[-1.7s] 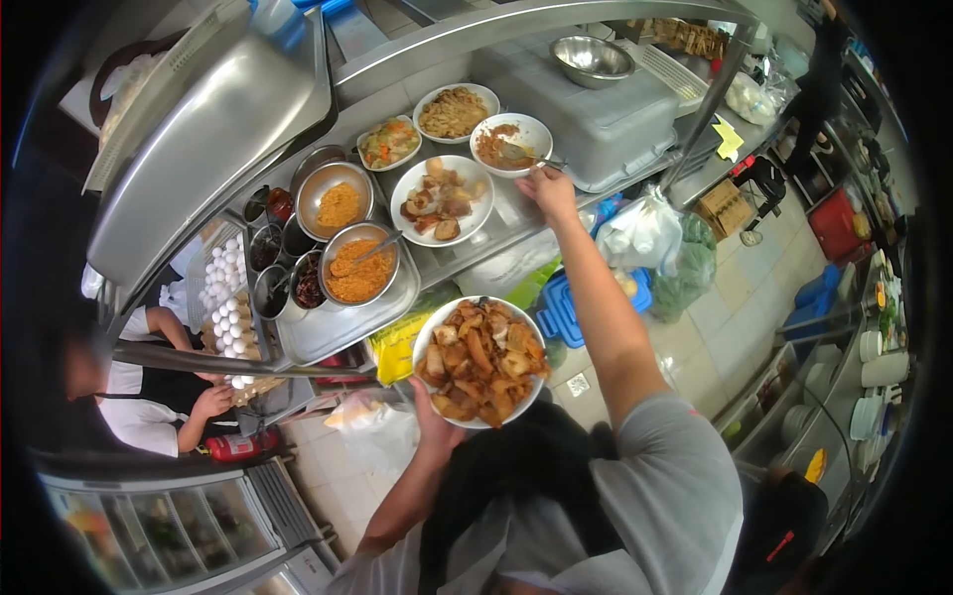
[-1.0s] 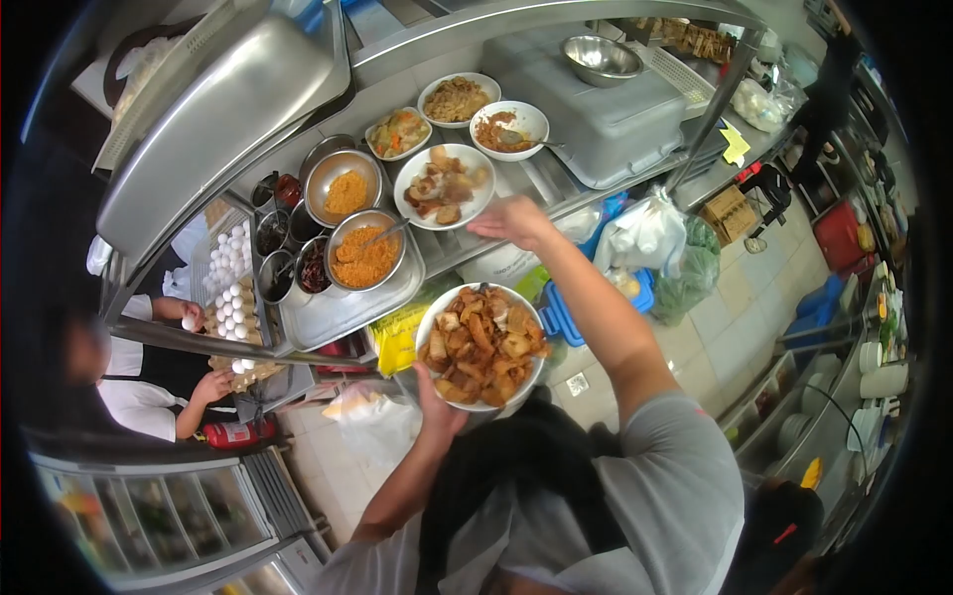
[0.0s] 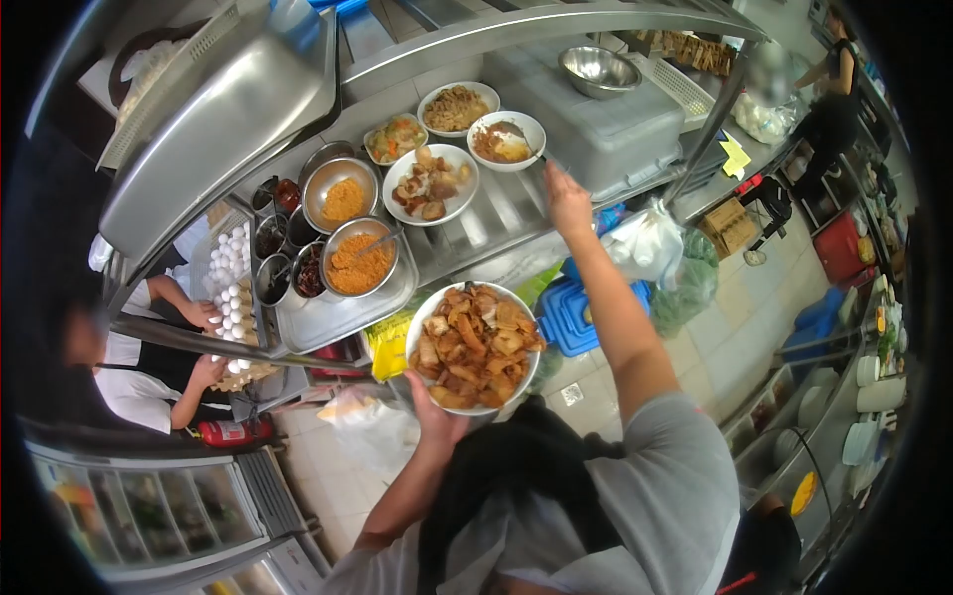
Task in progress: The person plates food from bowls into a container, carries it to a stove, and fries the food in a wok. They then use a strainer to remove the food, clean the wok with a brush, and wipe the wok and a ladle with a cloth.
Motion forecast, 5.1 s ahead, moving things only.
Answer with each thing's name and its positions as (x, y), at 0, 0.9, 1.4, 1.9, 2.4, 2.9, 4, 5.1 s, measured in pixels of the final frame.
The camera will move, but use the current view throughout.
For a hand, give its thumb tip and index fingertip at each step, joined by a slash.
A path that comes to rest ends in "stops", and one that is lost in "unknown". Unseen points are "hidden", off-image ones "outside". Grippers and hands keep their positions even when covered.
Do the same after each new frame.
large white bowl full of fried pork: (472, 348) (475, 317) (496, 145) (511, 144) (510, 141) (510, 141) (510, 141) hidden
left hand: (408, 368)/(441, 337) (407, 342)/(435, 306) (449, 158)/(470, 155) (476, 140)/(499, 169) (482, 166)/(512, 193) (476, 454)/(472, 455) (395, 550)/(404, 545) outside
right hand: (553, 176)/(547, 160) (538, 118)/(551, 132) (543, 167)/(537, 191) (562, 143)/(553, 152) (587, 167)/(564, 170) (582, 407)/(555, 392) outside outside

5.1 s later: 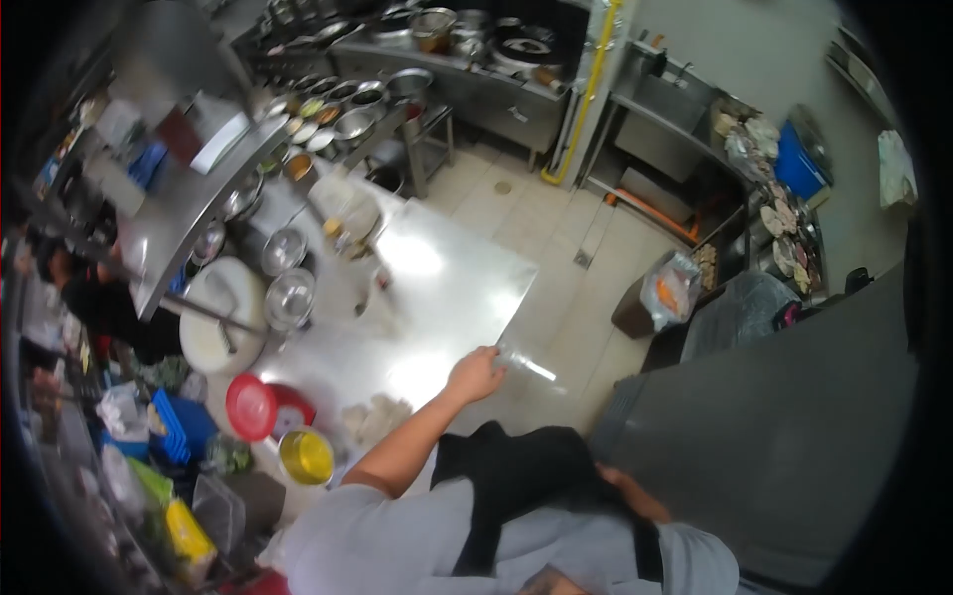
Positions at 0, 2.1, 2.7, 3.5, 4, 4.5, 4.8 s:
steel oil pot: hidden hidden hidden (407, 178) (442, 130) (460, 60) (463, 38)
long-handled steel ladle: hidden (474, 60) (474, 60) (469, 49) (482, 26) (522, 15) (545, 31)
left hand: (504, 364)/(496, 349) (395, 187)/(395, 190) (390, 193)/(392, 196) (413, 180)/(415, 184) (446, 135)/(450, 138) (457, 56)/(460, 60) (456, 30)/(458, 34)
right hand: (594, 464)/(592, 474) (526, 125)/(531, 132) (494, 123)/(497, 130) (460, 46)/(459, 51) (481, 15)/(485, 15) (531, 13)/(532, 15) (550, 28)/(552, 30)

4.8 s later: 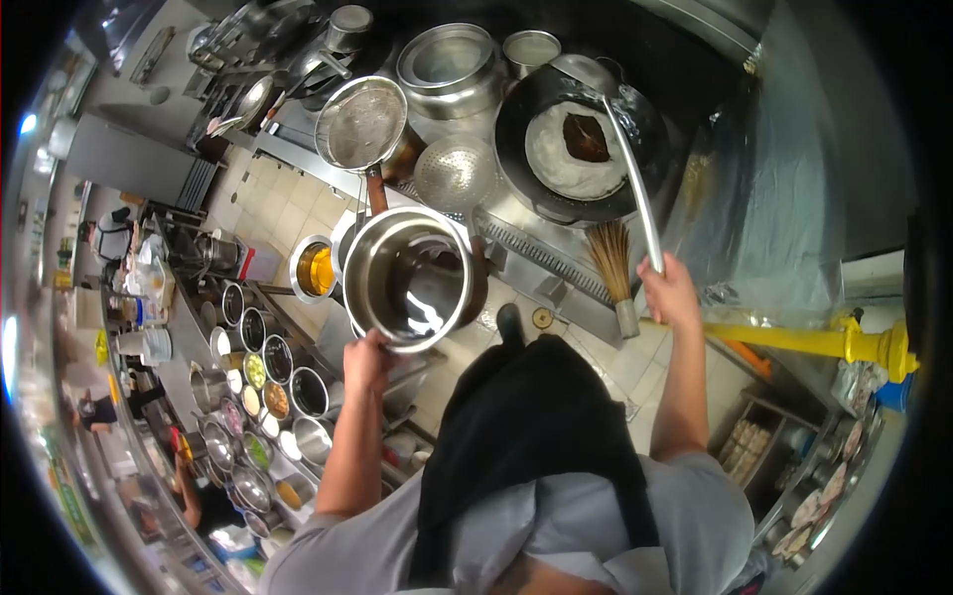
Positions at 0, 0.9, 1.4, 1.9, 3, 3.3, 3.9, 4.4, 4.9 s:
steel oil pot: (412, 280) (439, 151) (443, 156) (440, 154) stops
long-handled steel ladle: (625, 156) (625, 210) (611, 203) (612, 208) (561, 217) (627, 171) (602, 200) (632, 224) (635, 206)
white cloth: hidden hidden hidden hidden (328, 506) (337, 503) (495, 318) (546, 221) (548, 223)
left hand: (381, 328)/(389, 333) (420, 177)/(427, 183) (425, 180)/(431, 188) (426, 185)/(439, 211) (319, 503)/(323, 504) (325, 499)/(326, 489) (500, 314)/(501, 305) (546, 188)/(560, 196) (551, 197)/(556, 200)
right hand: (641, 260)/(646, 265) (614, 312)/(617, 312) (598, 300)/(602, 301) (599, 292)/(605, 295) (565, 281)/(567, 293) (606, 271)/(611, 289) (601, 299)/(606, 311) (600, 330)/(600, 340) (607, 299)/(608, 307)

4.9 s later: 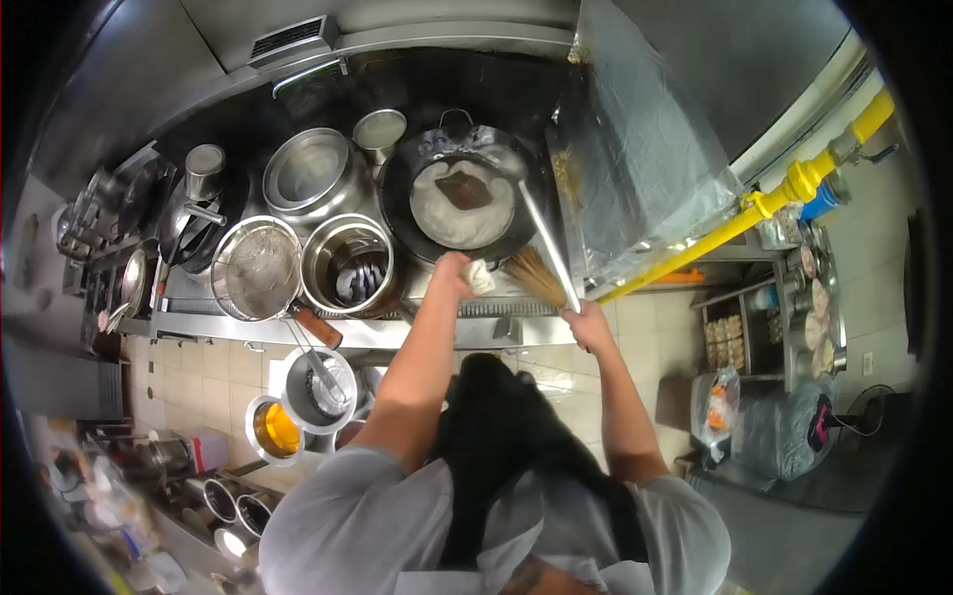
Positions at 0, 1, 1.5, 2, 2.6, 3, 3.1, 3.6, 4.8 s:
long-handled steel ladle: (538, 223) (514, 121) (533, 139) (527, 179) (485, 260) (439, 283) (429, 293) (389, 310) (244, 275)
white cloth: (476, 277) (498, 292) (517, 289) (537, 297) (538, 298) (540, 278) (542, 276) (536, 266) (477, 262)
black wok: (463, 198) (470, 200) (478, 194) (460, 198) (438, 219) (430, 217) (429, 217) (431, 215) (396, 189)
left hand: (469, 253)/(473, 253) (487, 268)/(491, 267) (500, 265)/(505, 263) (511, 277)/(515, 271) (506, 286)/(513, 277) (498, 270)/(511, 258) (503, 266)/(512, 255) (496, 256)/(508, 241) (455, 233)/(450, 242)
right hand: (566, 306)/(569, 311) (560, 151)/(569, 145) (566, 130)/(578, 117) (551, 110)/(555, 92) (502, 123)/(503, 101) (475, 118)/(471, 93) (472, 118)/(467, 93) (460, 119)/(445, 92) (358, 73)/(344, 70)

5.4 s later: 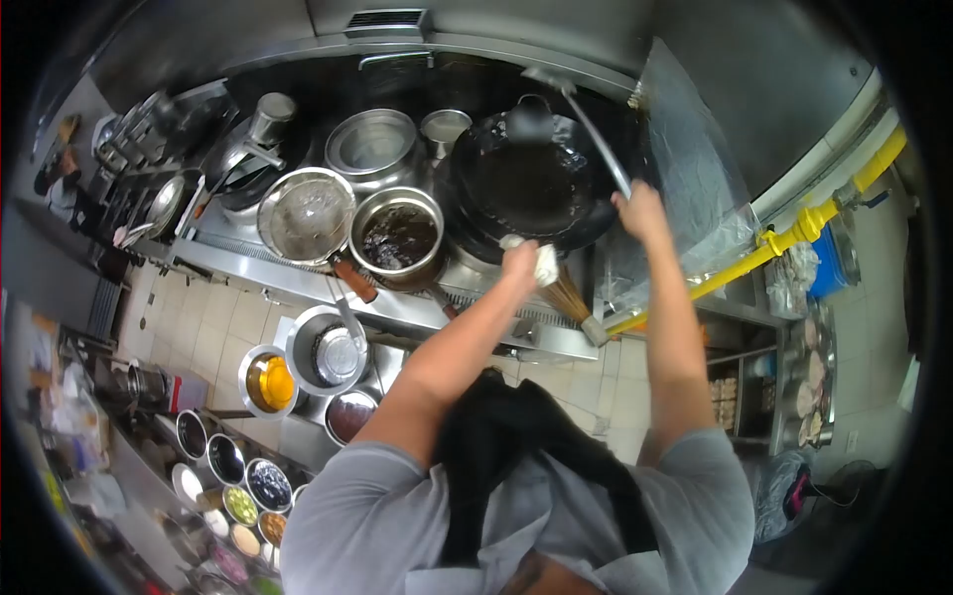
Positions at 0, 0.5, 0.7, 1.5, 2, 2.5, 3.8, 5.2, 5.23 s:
steel oil pot: (398, 237) (398, 237) (398, 237) (396, 233) (397, 230) (409, 227) (452, 517) hidden hidden
long-handled steel ladle: (591, 131) (556, 223) (548, 218) (553, 260) stops
white cloth: (543, 263) (512, 269) (508, 267) (394, 278) (390, 272) (388, 275) (431, 551) hidden hidden
black wok: (529, 181) (517, 198) (513, 193) (514, 206) stops
left hand: (534, 237)/(539, 238) (507, 249)/(510, 252) (501, 250)/(502, 260) (393, 261)/(392, 277) (392, 255)/(386, 275) (396, 262)/(385, 276) (440, 548)/(425, 549) (401, 526)/(399, 527) (401, 527)/(399, 527)
right hand: (617, 192)/(631, 189) (581, 273)/(595, 271) (581, 267)/(592, 261) (391, 177)/(392, 179) (397, 181)/(397, 183) (418, 166)/(418, 172) (464, 481)/(463, 481) (407, 485)/(405, 483) (405, 486)/(404, 483)

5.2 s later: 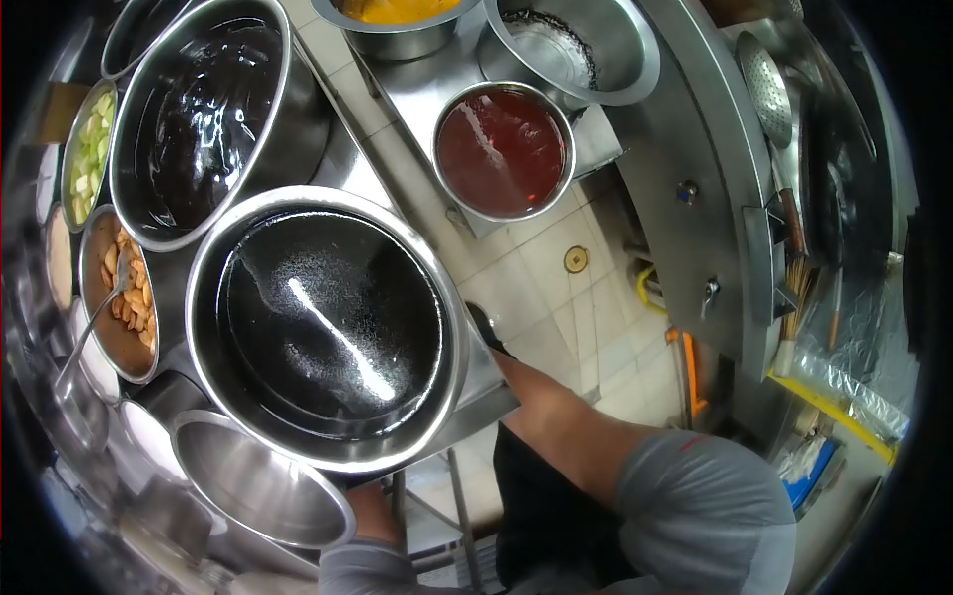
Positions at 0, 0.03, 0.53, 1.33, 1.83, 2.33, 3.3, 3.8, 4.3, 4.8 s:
long-handled steel ladle: (837, 305) (837, 305) (837, 305) (837, 305) (837, 305) (837, 305) hidden (859, 92) (842, 48) hidden
white cloth: hidden hidden hidden (611, 493) (799, 459) (852, 373) (838, 258) (861, 239) (853, 242) (893, 261)
left hand: (361, 370)/(352, 365) (361, 372)/(353, 367) (390, 388)/(387, 380) (611, 493)/(584, 465) (803, 449)/(800, 421) (862, 363)/(852, 344) (854, 230)/(830, 227) (874, 239)/(858, 235) (866, 241)/(848, 231) (902, 251)/(883, 239)
right hand: (415, 310)/(414, 304) (412, 309)/(411, 303) (388, 265)/(390, 265) (622, 501)/(621, 472) (823, 453)/(824, 431) (855, 383)/(858, 357) (895, 172)/(890, 177) (864, 107)/(864, 120) (855, 77)/(848, 88) unknown

